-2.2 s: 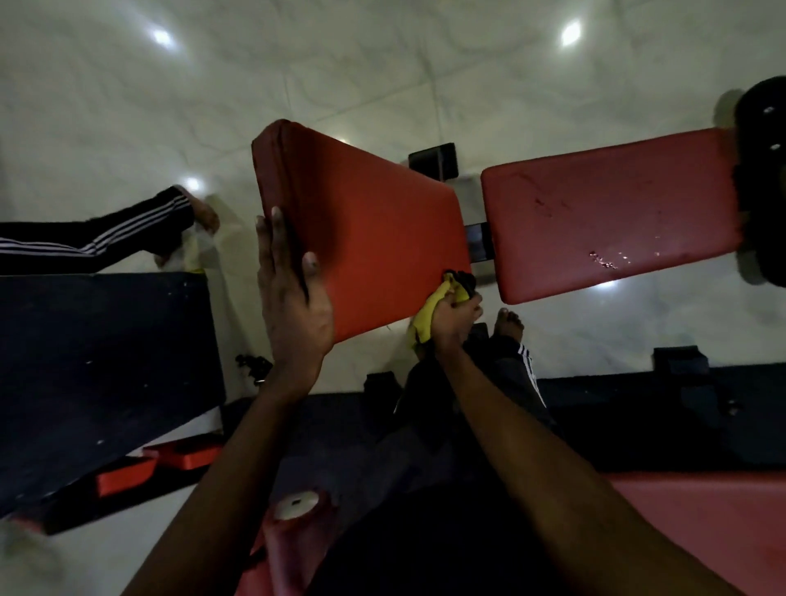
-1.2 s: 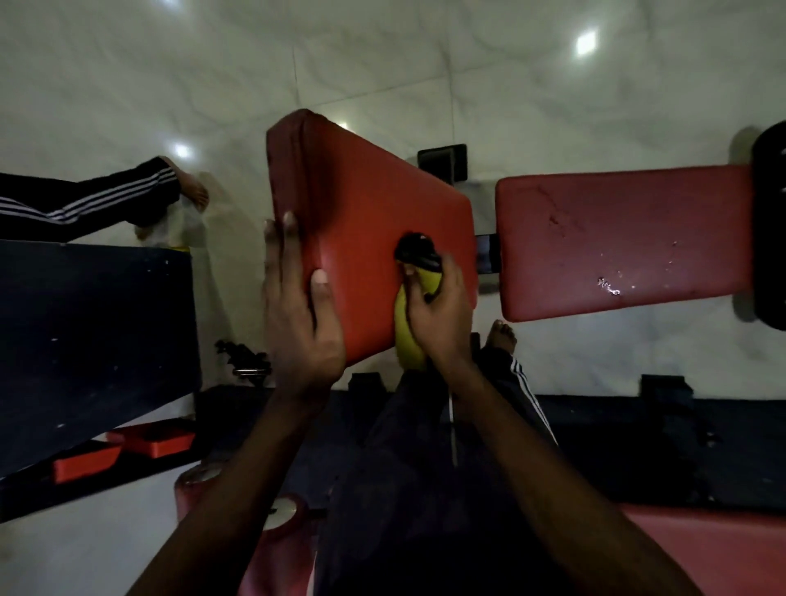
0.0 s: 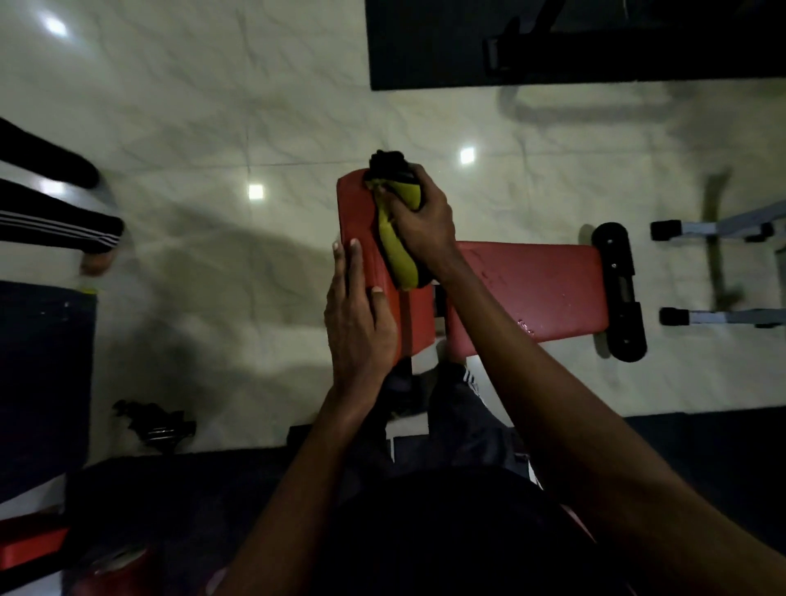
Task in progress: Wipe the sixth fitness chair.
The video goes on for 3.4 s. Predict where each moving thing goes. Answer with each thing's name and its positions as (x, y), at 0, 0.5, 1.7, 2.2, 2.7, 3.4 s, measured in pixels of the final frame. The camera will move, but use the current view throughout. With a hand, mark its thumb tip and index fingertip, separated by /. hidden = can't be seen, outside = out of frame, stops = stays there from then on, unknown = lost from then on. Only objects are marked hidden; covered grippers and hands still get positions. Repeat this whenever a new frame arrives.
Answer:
yellow and black towel: (394, 221) (408, 210) (421, 247) (434, 290) (418, 258) (409, 271)
left hand: (372, 283)/(349, 243) (383, 195)/(351, 168) (387, 193)/(346, 162) (381, 193)/(345, 165) (384, 258)/(354, 222) (375, 278)/(357, 251)
right hand: (381, 191)/(387, 170) (388, 181)/(386, 178) (421, 223)/(424, 225) (432, 262)/(429, 260) (412, 247)/(414, 231) (406, 276)/(409, 240)

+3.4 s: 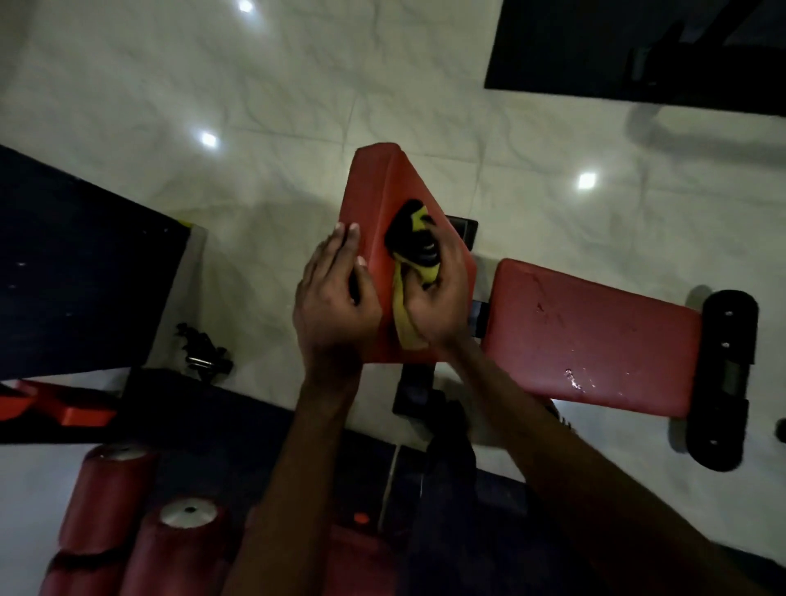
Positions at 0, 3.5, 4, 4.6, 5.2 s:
yellow and black towel: (413, 268) (538, 316) (554, 321) (527, 310) (512, 304)
left hand: (358, 261)/(349, 227) (472, 381)/(452, 374) (511, 369)/(477, 368) (524, 378)/(478, 370) (526, 381)/(480, 374)
right hand: (408, 273)/(421, 233) (538, 314)/(530, 291) (554, 330)/(547, 303) (526, 317)/(509, 294) (507, 306)/(499, 288)

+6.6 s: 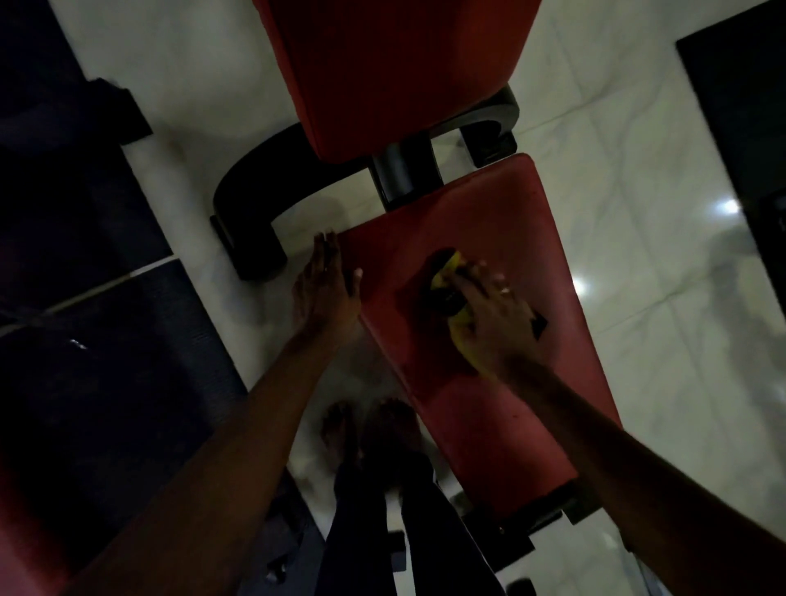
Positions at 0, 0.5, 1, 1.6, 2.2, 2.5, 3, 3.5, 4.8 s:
yellow and black towel: (462, 305) (503, 209) (517, 204) (392, 280) (378, 322) (440, 391) (505, 325) (512, 277) (472, 342)
left hand: (353, 267)/(324, 231) (394, 273)/(351, 222) (393, 276)/(350, 226) (323, 259)/(330, 235) (355, 282)/(333, 235) (375, 322)/(332, 238) (393, 287)/(357, 217) (461, 242)/(447, 178) (464, 239)/(444, 183)
right hand: (460, 320)/(456, 273) (497, 202)/(512, 159) (519, 184)/(541, 155) (381, 301)/(385, 257) (371, 355)/(357, 305) (430, 420)/(438, 370) (501, 319)/(526, 289) (500, 274)/(531, 237) (429, 345)/(481, 318)

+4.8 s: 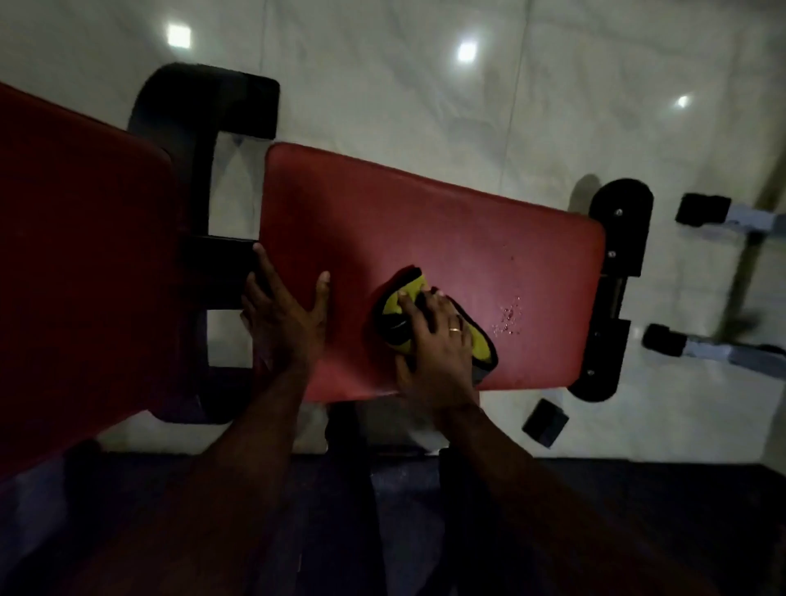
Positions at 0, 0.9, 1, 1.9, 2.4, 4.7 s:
yellow and black towel: (420, 320) (469, 367) (467, 354) (537, 248) (539, 326) (527, 358)
left hand: (321, 271)/(255, 252) (386, 194)/(383, 153) (386, 195)/(384, 154) (381, 190)/(381, 155) (381, 190)/(383, 156) (458, 284)/(435, 229)
right hand: (398, 359)/(405, 296) (449, 380)/(487, 344) (445, 362)/(487, 327) (520, 242)/(545, 211) (515, 330)/(556, 299) (514, 373)/(536, 333)

